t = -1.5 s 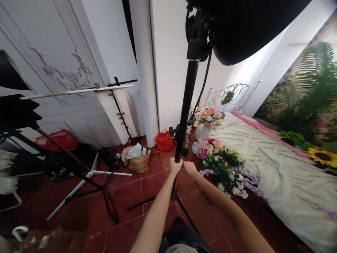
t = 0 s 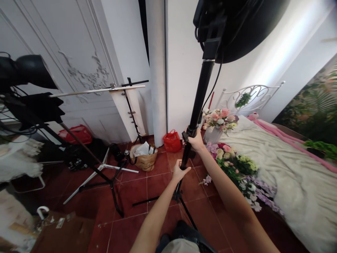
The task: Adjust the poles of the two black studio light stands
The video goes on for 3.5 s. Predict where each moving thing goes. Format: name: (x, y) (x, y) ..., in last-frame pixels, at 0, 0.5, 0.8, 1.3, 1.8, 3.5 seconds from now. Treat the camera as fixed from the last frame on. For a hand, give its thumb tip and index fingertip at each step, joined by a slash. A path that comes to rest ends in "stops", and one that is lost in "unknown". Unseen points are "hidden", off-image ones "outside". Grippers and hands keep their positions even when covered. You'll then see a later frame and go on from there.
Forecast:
black light stand with dome reflector lamp: (191, 134) (188, 146) (186, 154) (186, 158) stops
right hand: (183, 137)/(184, 134) (183, 152)/(183, 150) (180, 159)/(182, 157) (182, 168)/(184, 159) (189, 174)/(187, 165) unknown

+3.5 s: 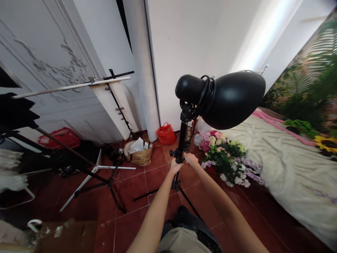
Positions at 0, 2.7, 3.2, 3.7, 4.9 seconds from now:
black light stand with dome reflector lamp: (180, 152) (177, 162) (204, 178) hidden hidden
left hand: (184, 165)/(183, 162) (182, 166)/(182, 164) (187, 167)/(184, 164) outside unknown

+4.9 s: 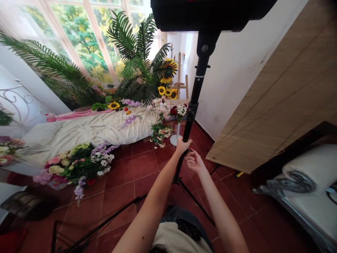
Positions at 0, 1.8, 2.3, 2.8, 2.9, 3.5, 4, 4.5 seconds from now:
black light stand with ZHEYU LED light: (191, 119) (188, 126) (185, 134) (184, 140) stops
left hand: (192, 140)/(189, 143) (191, 148)/(187, 146) (189, 148)/(186, 146) (191, 148)/(187, 146) (191, 148)/(187, 146) (190, 145)/(188, 146) stops
right hand: (192, 151)/(193, 154) (182, 125)/(187, 121) (180, 136)/(185, 132) (183, 150)/(188, 137) (188, 153)/(191, 144) (193, 149)/(193, 148) (193, 152)/(192, 152) (189, 152)/(191, 151)

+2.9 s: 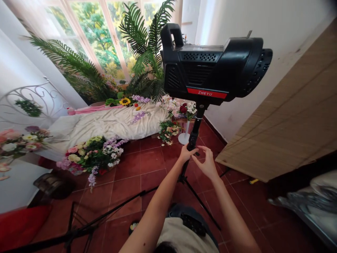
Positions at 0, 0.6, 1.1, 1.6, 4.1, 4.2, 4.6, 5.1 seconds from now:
left hand: (199, 150)/(195, 148) (198, 147)/(195, 148) (198, 147)/(195, 148) (197, 147)/(195, 148) outside outside outside outside
right hand: (195, 156)/(200, 147) (201, 152)/(201, 150) (201, 155)/(200, 155) (197, 155)/(198, 154) unknown

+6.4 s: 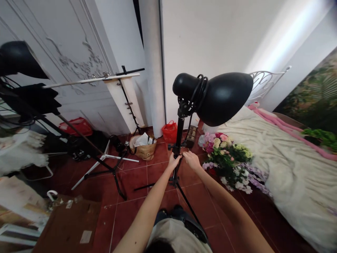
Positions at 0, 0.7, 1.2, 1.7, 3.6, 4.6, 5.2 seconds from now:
black light stand with dome reflector lamp: (177, 148) (177, 146) (178, 142) (178, 134) (181, 125) stops
right hand: (186, 157)/(183, 154) (171, 153)/(177, 145) (172, 147)/(174, 144) (173, 136)/(174, 133) (184, 148)/(183, 154) (183, 149)/(184, 157) (185, 157)/(184, 151)

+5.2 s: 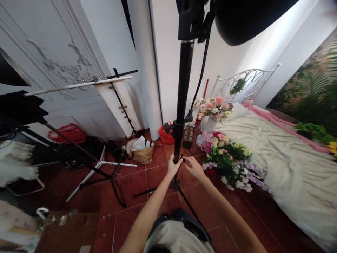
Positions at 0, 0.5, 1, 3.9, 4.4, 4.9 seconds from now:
right hand: (186, 165)/(184, 159) (182, 159)/(182, 159) (184, 163)/(185, 161) unknown

